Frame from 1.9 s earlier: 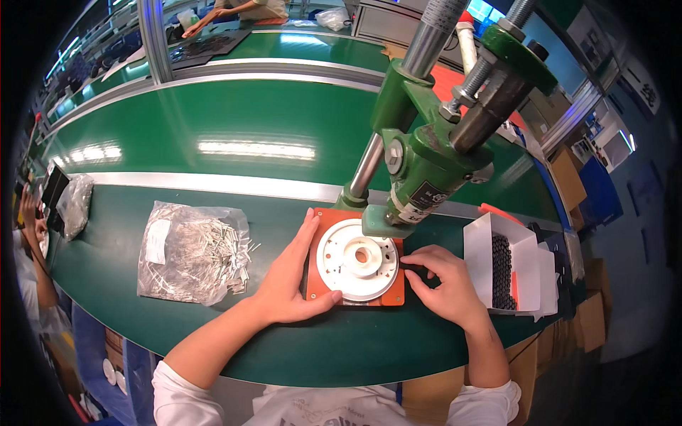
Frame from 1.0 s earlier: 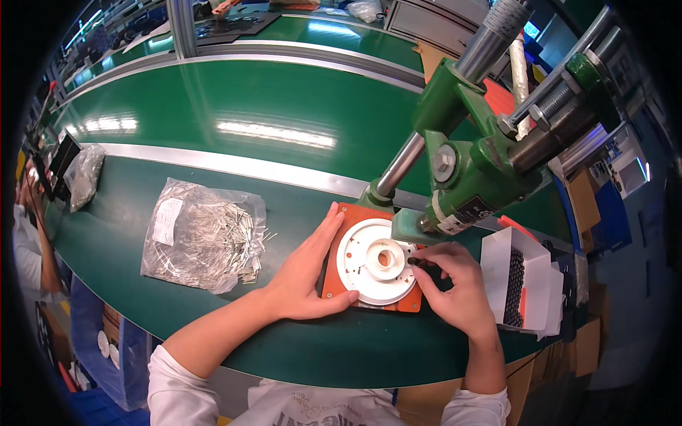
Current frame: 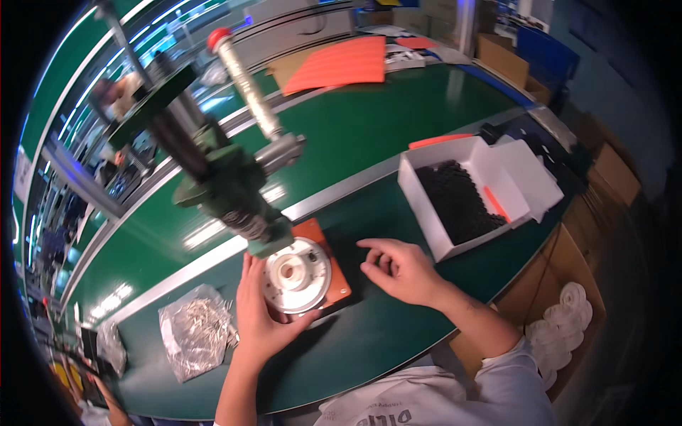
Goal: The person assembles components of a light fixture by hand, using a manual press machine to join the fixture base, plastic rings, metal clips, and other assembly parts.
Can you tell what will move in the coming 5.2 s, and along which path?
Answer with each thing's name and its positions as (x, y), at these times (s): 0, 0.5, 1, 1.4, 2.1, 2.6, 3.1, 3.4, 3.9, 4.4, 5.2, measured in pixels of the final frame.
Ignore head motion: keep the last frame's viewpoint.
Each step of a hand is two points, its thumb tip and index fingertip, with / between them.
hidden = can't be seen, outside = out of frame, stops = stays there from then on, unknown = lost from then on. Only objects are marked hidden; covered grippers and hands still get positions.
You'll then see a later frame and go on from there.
white round fixture base: (295, 276) (288, 283) hidden hidden (113, 289) stops
white round fixture base: hidden (528, 339) (528, 339) (516, 346) (513, 339) (328, 400) (141, 317) (139, 328) (133, 328) (140, 323) (150, 323)
small black plastic sleeve: (312, 257) (295, 268) hidden hidden hidden (189, 217) stops
left hand: (313, 310)/(269, 260) (288, 325)/(264, 267) (184, 292)/(175, 264) (171, 226)/(167, 223) (179, 314)/(170, 295) outside/(308, 315) (124, 343)/(135, 275) (126, 351)/(135, 286) (122, 354)/(128, 290) (128, 347)/(138, 285) (134, 340)/(153, 275)
right hand: (366, 269)/(361, 245) (378, 298)/(375, 277) (502, 322)/(506, 319) (518, 336)/(524, 334) (526, 331)/(519, 326) (370, 357)/(351, 334) (246, 320)/(236, 314) (219, 325)/(210, 312) (225, 348)/(202, 339) (234, 331)/(220, 333) (246, 324)/(233, 323)

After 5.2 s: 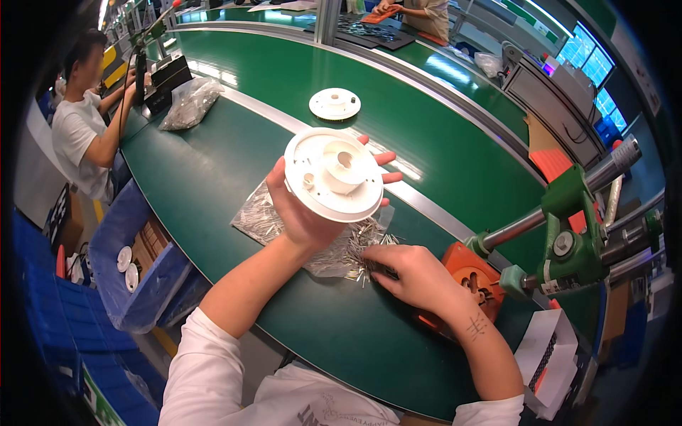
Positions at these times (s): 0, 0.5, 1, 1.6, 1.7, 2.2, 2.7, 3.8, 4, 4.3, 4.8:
white round fixture base: (334, 175) (357, 198) (374, 221) (409, 294) (407, 294) (405, 301) (414, 309) (415, 312) (413, 297) (405, 279) (404, 273)
small bunch of metal pins: (364, 261) (374, 261) (398, 299) (453, 306) (449, 301) (440, 319) (389, 340) (397, 339) (396, 321) (395, 290) (398, 288)
left hand: (268, 149)/(366, 136) (295, 166)/(394, 161) (325, 189)/(411, 186) (384, 262)/(439, 263) (383, 262)/(437, 269) (378, 273)/(439, 279) (387, 290)/(450, 285) (387, 318)/(445, 282) (386, 290)/(444, 283) (367, 234)/(431, 253) (364, 225)/(427, 245)
right hand: (377, 272)/(366, 256) (379, 265)/(374, 255) (402, 311)/(405, 291) (458, 310)/(461, 301) (453, 309)/(457, 298) (441, 327)/(450, 319) (403, 348)/(397, 342) (415, 359)/(406, 342) (415, 340)/(403, 323) (410, 315)/(404, 290) (410, 308)/(408, 289)

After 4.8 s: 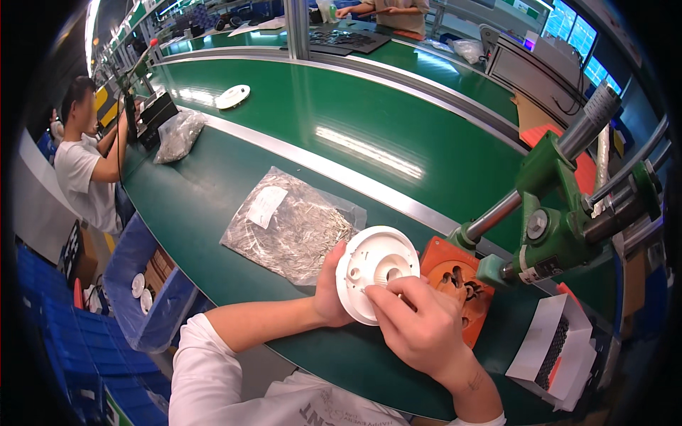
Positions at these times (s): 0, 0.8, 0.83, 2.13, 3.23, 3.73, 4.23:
white round fixture base: (378, 275) (343, 241) (335, 233) (361, 280) (365, 283) (363, 285) (364, 290)
small bunch of metal pins: (364, 290) (410, 285) (410, 282) (394, 311) (377, 312) stops
left hand: (329, 231)/(404, 244) (289, 208)/(385, 213) (279, 204)/(372, 201) (301, 245)/(404, 250) (311, 260)/(406, 253) (307, 268)/(406, 253) (309, 292)/(404, 250)
right hand: (381, 308)/(372, 290) (408, 303)/(405, 289) (410, 298)/(409, 285) (402, 319)/(401, 309) (392, 330)/(390, 316) (382, 327)/(385, 316) (383, 326)/(385, 315)

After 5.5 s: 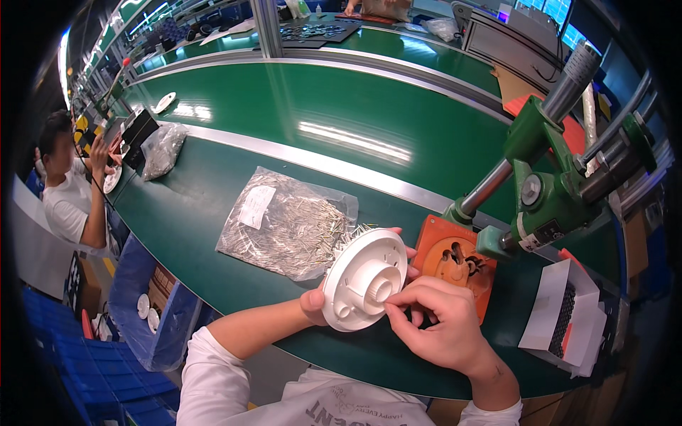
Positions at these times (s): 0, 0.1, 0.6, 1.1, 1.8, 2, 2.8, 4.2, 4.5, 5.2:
white round fixture base: (365, 280) (366, 279) (366, 278) (365, 270) (381, 344) (399, 347) (457, 276) (463, 271) (458, 274) (454, 276)
left hand: (321, 298)/(399, 228) (322, 297)/(399, 228) (323, 298)/(398, 227) (310, 233)/(407, 234) (393, 278)/(434, 336) (395, 284)/(427, 350) (399, 301)/(412, 358) (391, 329)/(405, 357) (389, 330)/(404, 356) (390, 326)/(404, 351)
right hand: (390, 313)/(393, 303) (390, 313)/(392, 305) (391, 309)/(392, 301) (405, 311)/(394, 294) (416, 323)/(411, 292) (441, 339)/(436, 309) (468, 302)/(501, 269) (429, 313)/(482, 246) (424, 315)/(489, 250) (430, 313)/(482, 256)

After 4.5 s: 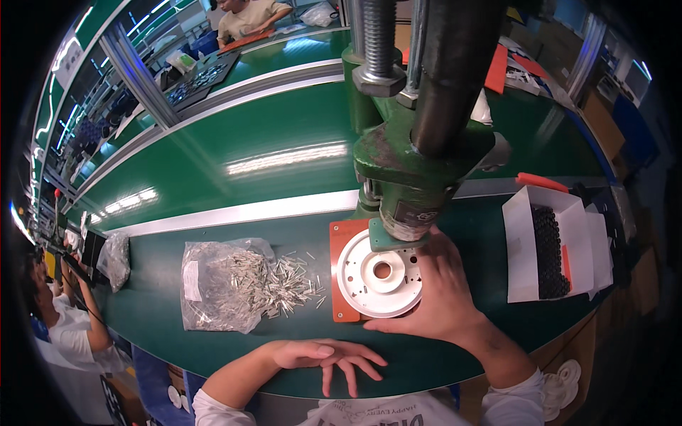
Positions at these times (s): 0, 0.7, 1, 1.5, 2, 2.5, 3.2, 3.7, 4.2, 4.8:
press lever with red knob: (430, 14) (430, 14) (430, 14) (430, 14) (568, 55) (539, 283) (490, 242) (613, 141) (427, 8) (427, 8)
left hand: (331, 354)/(382, 361) (329, 351)/(380, 357) (330, 349)/(382, 353) (339, 350)/(386, 352) (337, 349)/(385, 353) (349, 353)/(392, 357) (355, 349)/(394, 353) (312, 338)/(382, 328) (246, 293)/(308, 270) (336, 326)/(320, 259)
right hand: (376, 319)/(414, 228) (383, 314)/(415, 234) (383, 313)/(416, 232) (523, 217)/(516, 171) (560, 36)/(525, 9) (521, 282)/(547, 257) (455, 285)/(467, 268) (652, 145)/(609, 97) (481, 75)/(468, 102) (555, 221)/(554, 212)

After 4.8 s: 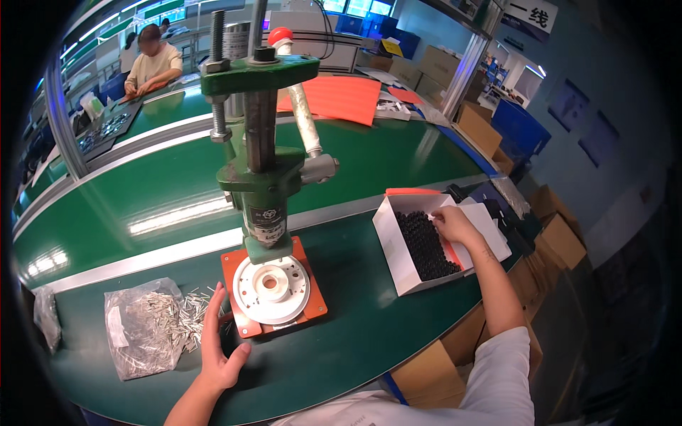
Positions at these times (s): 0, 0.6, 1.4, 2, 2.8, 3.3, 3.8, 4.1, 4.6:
white round fixture base: (271, 288) (271, 288) (271, 288) (271, 288) (273, 287) (278, 286) (283, 347) (251, 357) hidden
small black plastic sleeve: (433, 217) (424, 221) (309, 271) (305, 270) (305, 270) (311, 267) (316, 337) hidden hidden
left hand: (247, 346)/(220, 290) (250, 351)/(226, 292) (259, 352)/(233, 292) (261, 352)/(232, 292) (259, 346)/(231, 290) (261, 344)/(230, 289) (300, 394)/(258, 308) (263, 408)/(224, 330) (113, 202)/(112, 189)
right hand: (435, 221)/(433, 214) (432, 223)/(425, 213) (316, 275)/(314, 265) (309, 276)/(303, 261) (301, 295)/(296, 262) (298, 297)/(294, 263) (300, 364)/(294, 328) (295, 379)/(290, 333) (452, 347)/(455, 351)

